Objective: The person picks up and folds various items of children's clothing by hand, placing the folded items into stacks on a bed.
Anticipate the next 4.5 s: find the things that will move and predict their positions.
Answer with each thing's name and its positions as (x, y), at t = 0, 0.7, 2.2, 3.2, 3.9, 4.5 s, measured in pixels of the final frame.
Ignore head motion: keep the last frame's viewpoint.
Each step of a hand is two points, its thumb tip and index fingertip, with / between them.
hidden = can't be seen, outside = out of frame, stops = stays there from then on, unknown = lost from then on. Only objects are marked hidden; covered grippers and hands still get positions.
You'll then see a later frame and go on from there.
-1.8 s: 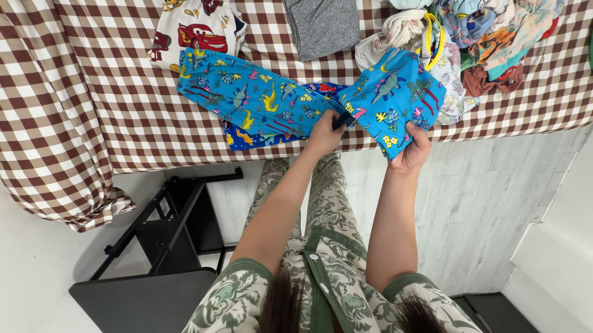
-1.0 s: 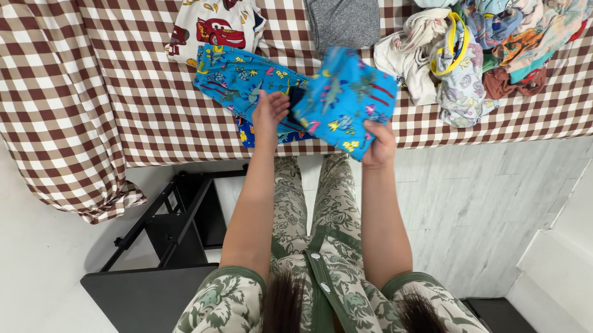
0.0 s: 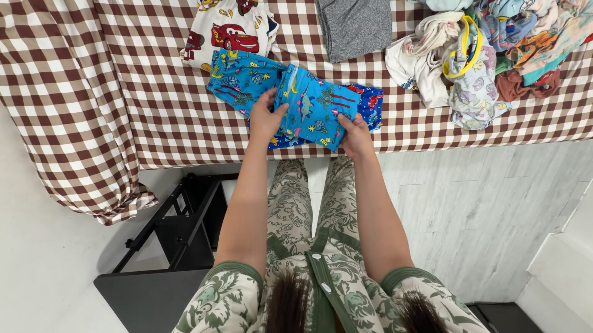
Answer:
turquoise dinosaur shirt: (315, 109) (294, 117) (310, 107) (315, 110) (316, 108) (316, 105)
turquoise dinosaur pants: (246, 83) (246, 83) (246, 83) (254, 93) hidden hidden
left hand: (287, 104)/(276, 87) (287, 122)/(289, 108) (268, 104)/(267, 98) (235, 90)/(223, 93) (332, 144)/(338, 115) (319, 125)/(326, 103)
right hand: (339, 115)/(336, 108) (334, 99)/(320, 93) (336, 115)/(338, 107) (288, 112)/(297, 88) (345, 114)/(343, 102) (328, 116)/(340, 95)

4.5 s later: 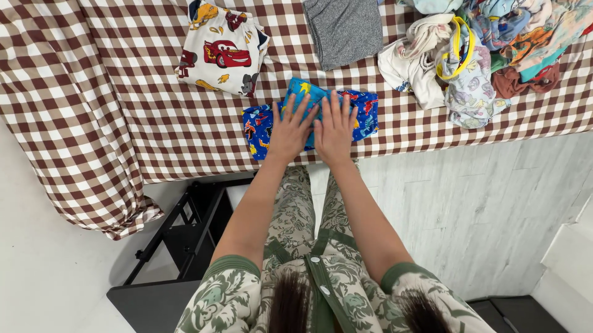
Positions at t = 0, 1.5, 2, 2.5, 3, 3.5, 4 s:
turquoise dinosaur shirt: (309, 109) (294, 109) (242, 47) (238, 49) (228, 46) (227, 41) (231, 44)
left hand: (313, 129)/(319, 107) (270, 125)/(263, 104) (207, 77)/(211, 74) (198, 74)/(196, 72) (241, 67)/(206, 44) (271, 85)/(210, 46) (316, 104)/(286, 66)
right hand: (322, 120)/(333, 99) (350, 99)/(314, 85) (253, 19)/(256, 4) (250, 19)/(251, 8) (212, 48)/(195, 33) (211, 45)/(193, 13) (312, 88)/(321, 55)

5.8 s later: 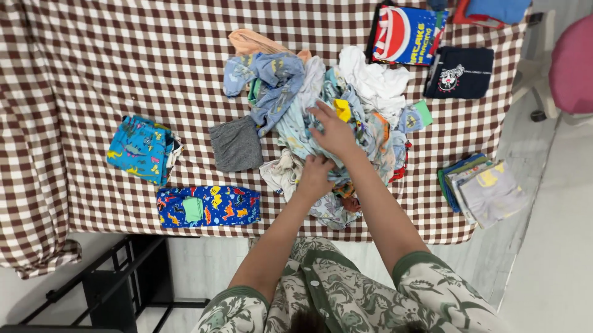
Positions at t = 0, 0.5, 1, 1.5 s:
pale mint garment with yellow cuffs: (310, 130) (326, 132) (355, 129) (340, 93)
periwinkle blue printed garment: (271, 81) (271, 81) (271, 90) (281, 129)
left hand: (328, 180)/(332, 165) (294, 146)/(287, 134) (285, 134)/(276, 126) (275, 141)/(279, 139)
right hand: (312, 131)/(311, 113) (351, 143)/(362, 137) (390, 137)/(384, 133) (356, 126)/(362, 113)

